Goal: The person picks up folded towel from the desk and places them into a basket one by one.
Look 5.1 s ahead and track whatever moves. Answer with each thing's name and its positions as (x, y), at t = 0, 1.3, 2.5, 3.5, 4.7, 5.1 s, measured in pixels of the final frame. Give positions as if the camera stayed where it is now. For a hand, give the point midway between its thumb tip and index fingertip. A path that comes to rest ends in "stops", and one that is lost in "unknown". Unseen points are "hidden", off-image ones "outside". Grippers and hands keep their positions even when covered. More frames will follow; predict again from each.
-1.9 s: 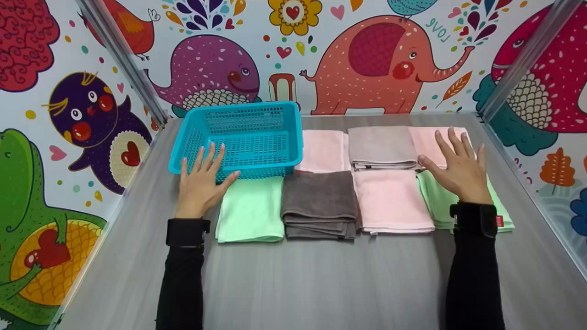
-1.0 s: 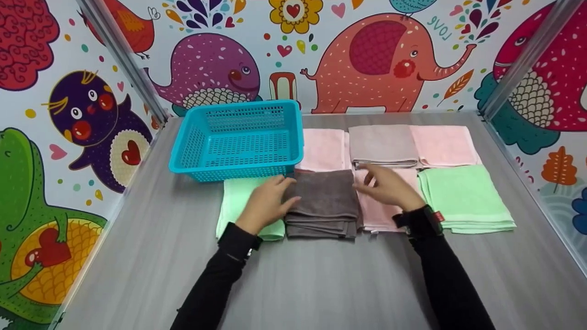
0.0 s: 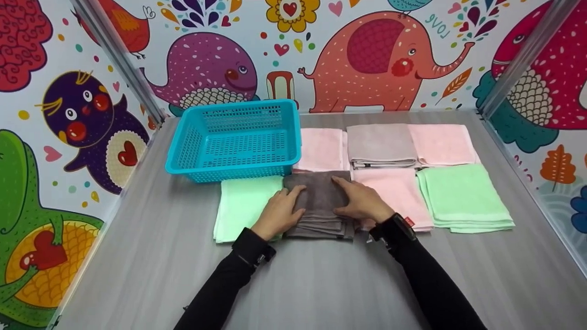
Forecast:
dark gray folded towel: (317, 204) (322, 177) (261, 133) (260, 146) stops
light green folded towel: (243, 206) (243, 206) (243, 206) (243, 206) (243, 206) (257, 210)
left hand: (305, 202) (307, 180) (244, 138) (249, 156) (232, 187) (232, 203)
right hand: (334, 198) (341, 171) (275, 135) (282, 150) (294, 142) (303, 162)

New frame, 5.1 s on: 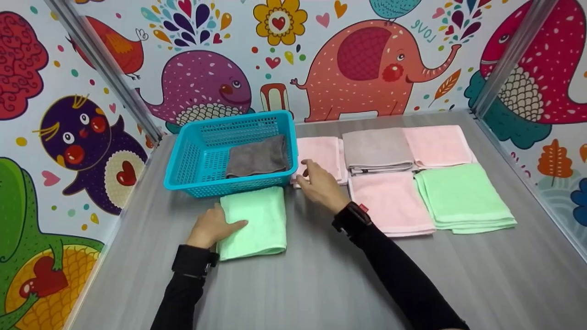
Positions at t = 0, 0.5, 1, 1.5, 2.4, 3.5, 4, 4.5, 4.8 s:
light green folded towel: (253, 223) (277, 222) (313, 222) (316, 221) (312, 189) (259, 142) (259, 151) stops
left hand: (231, 217) (258, 216) (293, 215) (301, 215) (290, 183) (245, 148) (247, 161) stops
right hand: (300, 172) (302, 182) (322, 207) (322, 210) (318, 173) (274, 141) (277, 159) stops

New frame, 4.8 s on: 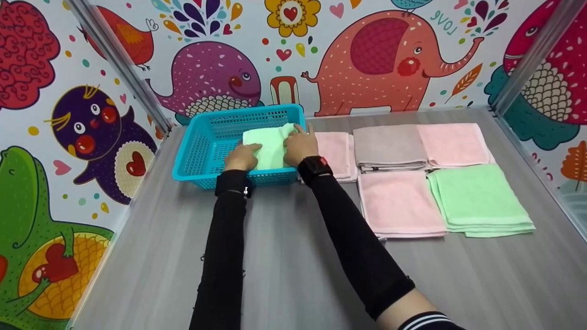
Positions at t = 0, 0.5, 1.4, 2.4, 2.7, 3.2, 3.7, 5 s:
light green folded towel: (269, 148) (257, 151) stops
pink folded towel: (335, 154) (335, 154) (323, 160) (324, 210) (325, 211) (326, 211) (326, 212) (321, 181)
left hand: (256, 154) (267, 150) (272, 165) (271, 166) (272, 165) (295, 209) (310, 219) (302, 179)
right hand: (286, 154) (292, 130) (312, 162) (313, 212) (314, 212) (334, 196) (333, 195) (332, 166)

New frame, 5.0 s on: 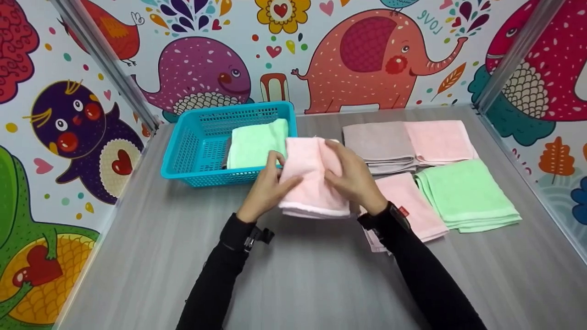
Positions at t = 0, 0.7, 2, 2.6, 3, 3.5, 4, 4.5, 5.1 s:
pink folded towel: (314, 176) (274, 139) (256, 140) stops
pink folded towel with tag: (406, 207) (406, 207) (406, 207) (406, 207) (406, 207) (406, 207) (406, 207) (388, 210) (338, 206)
left hand: (294, 175) (258, 145) (244, 167) (240, 172) (242, 168) (248, 160) stops
right hand: (324, 162) (292, 138) (275, 149) (275, 154) (274, 148) (298, 146) (376, 195) (382, 201) (334, 200)

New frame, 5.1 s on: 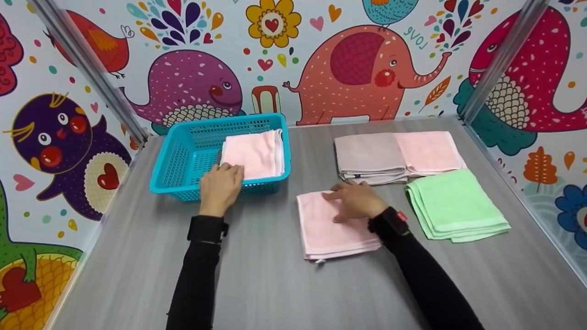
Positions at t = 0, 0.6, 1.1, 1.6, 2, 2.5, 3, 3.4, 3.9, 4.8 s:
pink folded towel with tag: (337, 224) (321, 223) (320, 221) (323, 225) (320, 221) (298, 174) (270, 145) (255, 142) (251, 150) (253, 152)
left hand: (241, 173) (269, 182) (288, 211) (298, 215) (295, 208) (269, 166) (247, 149) (224, 144) (229, 158) (238, 170)
right hand: (328, 212) (319, 208) (333, 208) (334, 216) (332, 211) (322, 157) (291, 143) (271, 138) (269, 154) (275, 160)

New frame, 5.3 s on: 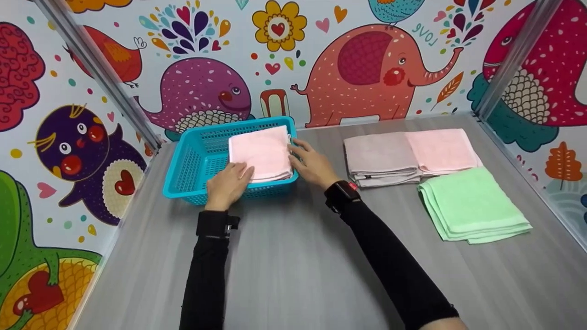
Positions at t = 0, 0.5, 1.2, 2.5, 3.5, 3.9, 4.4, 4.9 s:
light gray folded towel: (381, 159) (381, 159) (379, 157) (381, 172) (384, 221) (386, 222) (347, 229) (333, 229)
turquoise plastic basket: (232, 159) (232, 159) (254, 156) (289, 154) stops
left hand: (248, 170) (163, 174) (192, 178) (230, 172) (229, 171) (229, 171) (226, 167) (289, 228)
right hand: (289, 155) (362, 159) (377, 169) (366, 187) (380, 226) (399, 208) (362, 215) (352, 211)

